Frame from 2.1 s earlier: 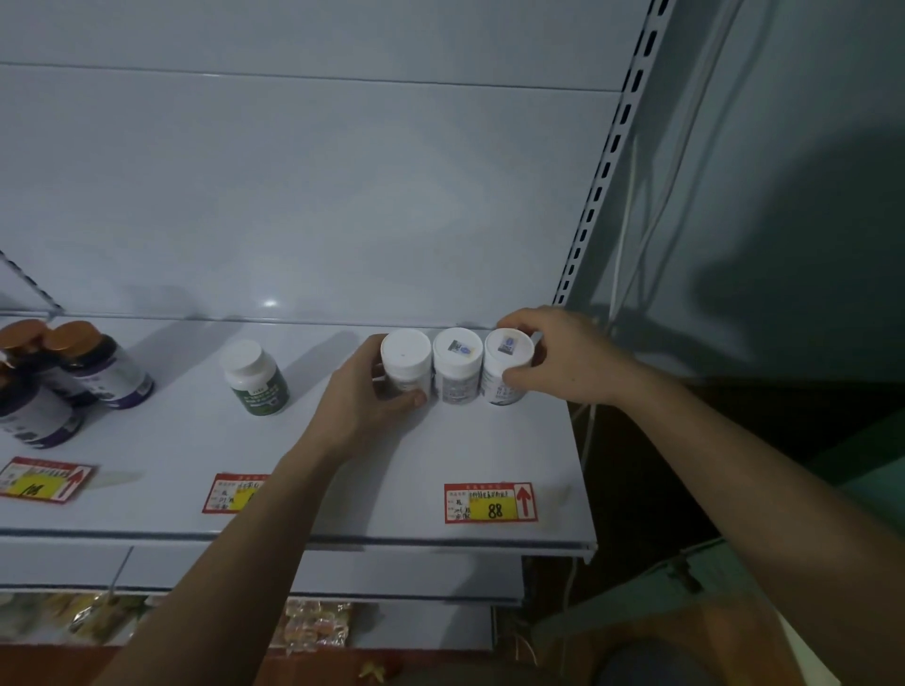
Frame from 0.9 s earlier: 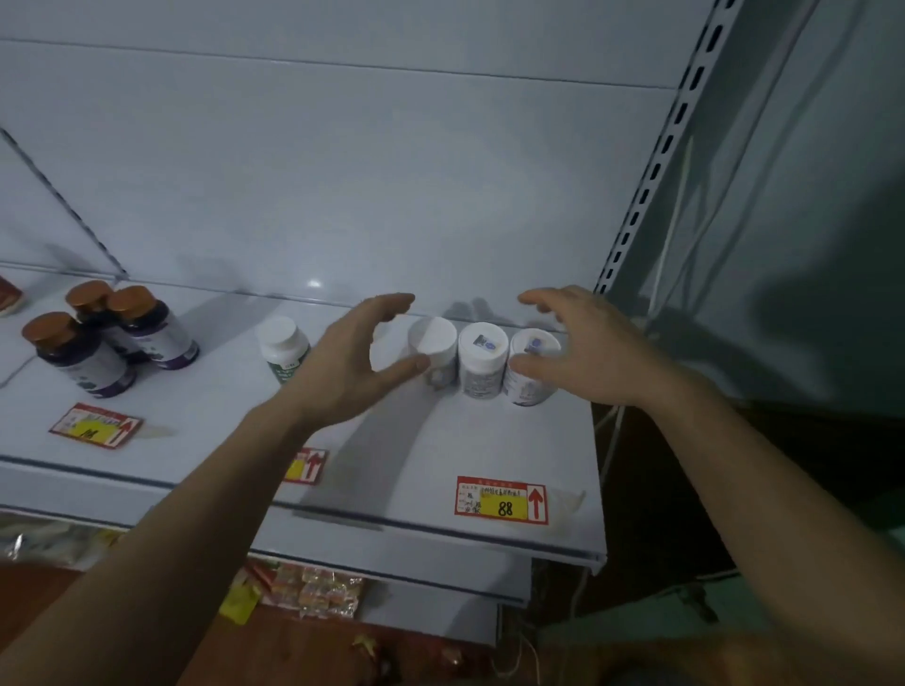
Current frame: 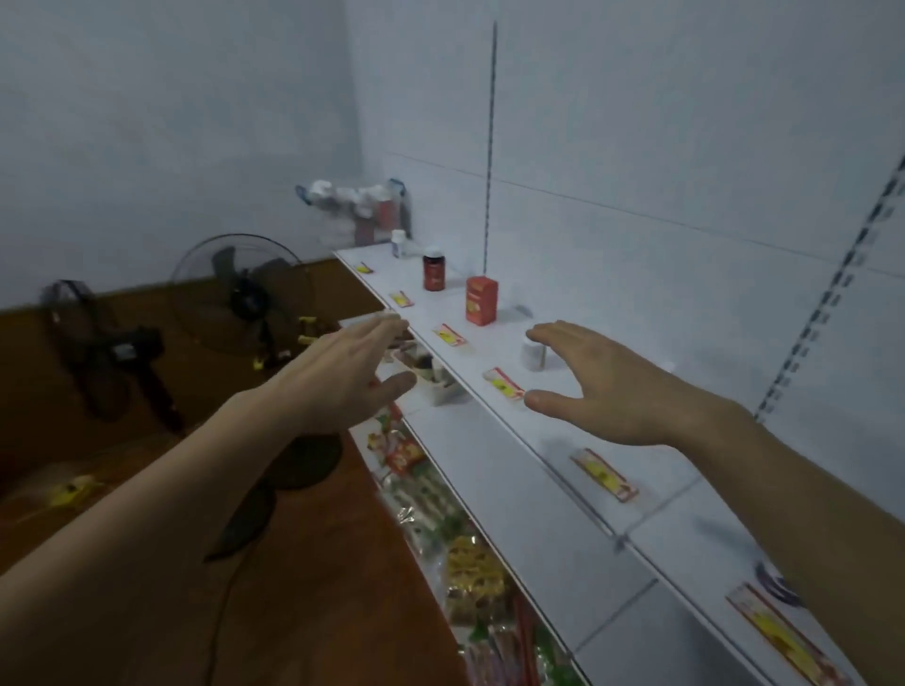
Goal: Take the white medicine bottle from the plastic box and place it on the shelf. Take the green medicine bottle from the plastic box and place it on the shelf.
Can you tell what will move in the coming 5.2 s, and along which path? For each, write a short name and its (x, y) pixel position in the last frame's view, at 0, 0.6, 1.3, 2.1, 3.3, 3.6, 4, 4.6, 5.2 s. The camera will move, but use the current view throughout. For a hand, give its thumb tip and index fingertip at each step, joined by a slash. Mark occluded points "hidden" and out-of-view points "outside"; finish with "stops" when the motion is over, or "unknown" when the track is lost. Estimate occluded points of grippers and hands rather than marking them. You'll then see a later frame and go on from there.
green-label medicine bottle: hidden hidden (305, 174) (320, 161) (324, 169) (349, 180) (376, 200) (473, 267) (642, 362)
green-label medicine bottle: hidden hidden hidden (318, 180) (355, 185) (377, 208) (401, 267) (512, 381) (721, 584)
left hand: (420, 372)/(413, 312) (287, 235)/(280, 203) (278, 183)/(277, 163) (321, 162)/(326, 154) (317, 156)/(336, 166) (344, 169)/(358, 177) (377, 184)/(388, 196) (472, 241)/(506, 274) (664, 336)/(698, 384)
right hand: (525, 393)/(527, 325) (351, 234)/(356, 206) (306, 183)/(313, 174) (324, 145)/(324, 147) (373, 197)/(373, 185) (389, 216)/(391, 202) (409, 267)/(416, 252) (521, 380)/(547, 364) (734, 573)/(796, 571)

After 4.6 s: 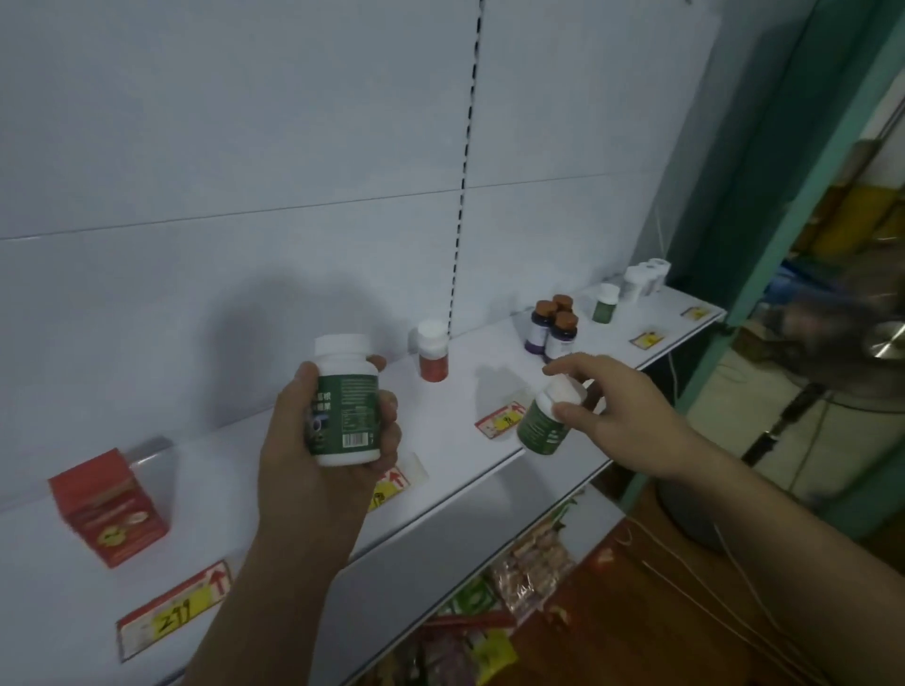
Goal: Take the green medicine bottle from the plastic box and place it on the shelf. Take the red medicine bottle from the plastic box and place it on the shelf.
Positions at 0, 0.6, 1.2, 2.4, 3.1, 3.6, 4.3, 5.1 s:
green-label medicine bottle: (345, 400) (578, 306) (630, 301) (590, 305) stops
green-label medicine bottle: (550, 416) (690, 348) (665, 302) (620, 296) stops
left hand: (313, 367)/(374, 363) (574, 277)/(598, 289) (645, 272)/(618, 297) (604, 311)/(586, 294) (586, 247)/(556, 223) (421, 313)/(361, 264) unknown
right hand: (554, 406)/(546, 372) (697, 333)/(696, 312) (671, 297)/(663, 281) (623, 294)/(610, 280) (612, 252)/(594, 236) (504, 267)/(469, 225) unknown

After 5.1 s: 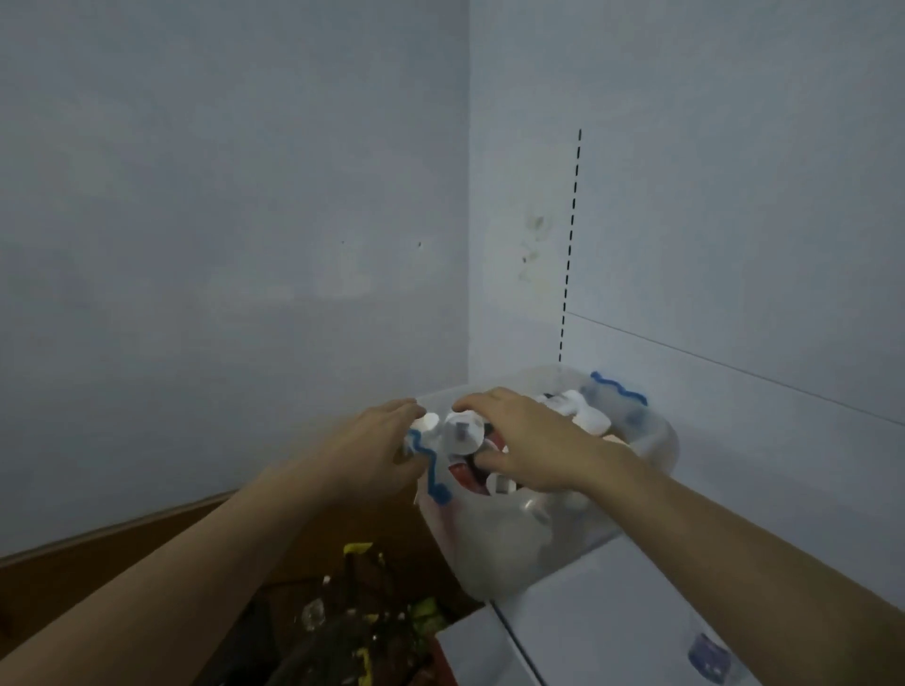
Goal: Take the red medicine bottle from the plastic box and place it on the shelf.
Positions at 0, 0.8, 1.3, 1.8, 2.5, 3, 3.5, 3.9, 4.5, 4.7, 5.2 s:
white medicine bottle with blue logo: (462, 433) (477, 400) (477, 379) (628, 442) hidden hidden hidden hidden hidden hidden hidden
red-label medicine bottle: hidden hidden (583, 406) (848, 572) hidden hidden hidden hidden hidden hidden hidden
left hand: (432, 449)/(430, 417) (480, 409)/(486, 378) (477, 375)/(487, 370) (626, 415)/(681, 427) unknown
right hand: (470, 454)/(453, 408) (533, 367)/(541, 369) (584, 395)/(594, 376) outside/(863, 494) unknown

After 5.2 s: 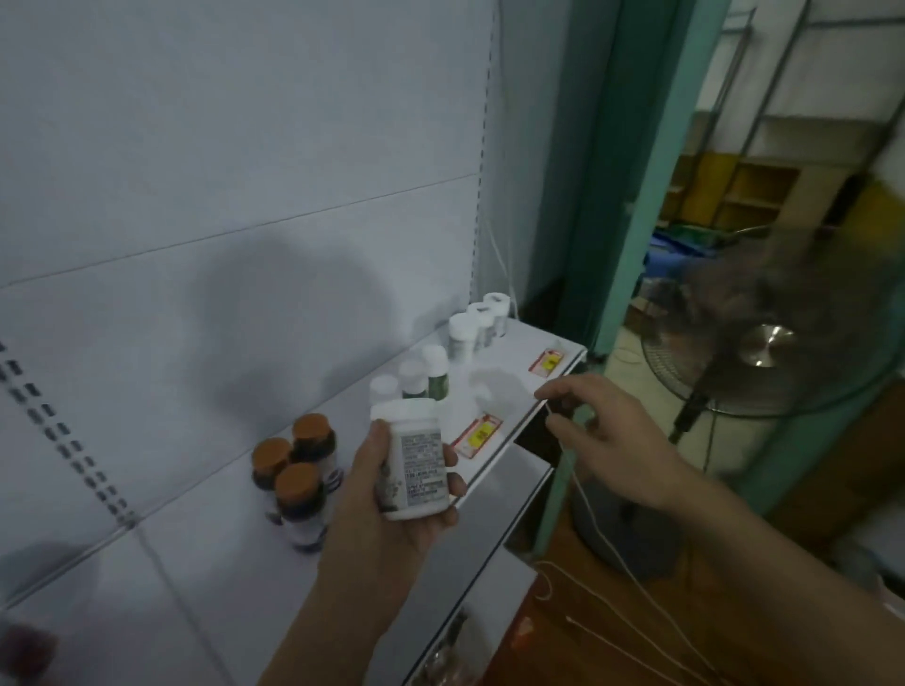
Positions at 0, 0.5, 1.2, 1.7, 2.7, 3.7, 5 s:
white medicine bottle with blue logo: (412, 458) (559, 370) (516, 325) (512, 330) hidden hidden hidden
left hand: (389, 428)/(444, 427) (567, 324)/(582, 353) (533, 386)/(504, 367) (532, 390)/(501, 364) (174, 610)/outside unknown
right hand: (548, 417)/(536, 396) (581, 330)/(563, 310) (524, 315)/(517, 299) (521, 324)/(515, 307) (309, 443)/(222, 387) unknown

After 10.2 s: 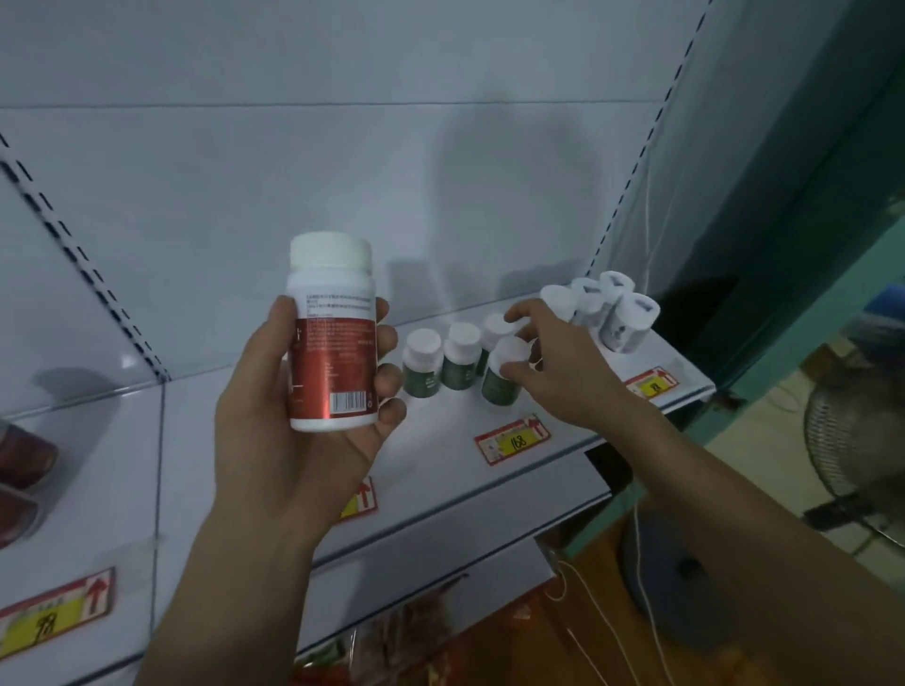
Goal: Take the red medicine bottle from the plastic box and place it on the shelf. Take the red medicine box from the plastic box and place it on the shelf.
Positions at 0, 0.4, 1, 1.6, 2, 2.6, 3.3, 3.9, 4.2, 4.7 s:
red-label medicine bottle with cream cap: (332, 332) (366, 362) (228, 455) outside outside (10, 437) outside hidden hidden hidden
left hand: (301, 305)/(393, 311) (330, 337)/(410, 334) (180, 420)/(285, 392) outside outside outside outside unknown
right hand: (503, 365)/(508, 325) (511, 368)/(515, 333) (325, 328)/(296, 316) outside (11, 403)/outside (30, 432)/(11, 379) outside unknown

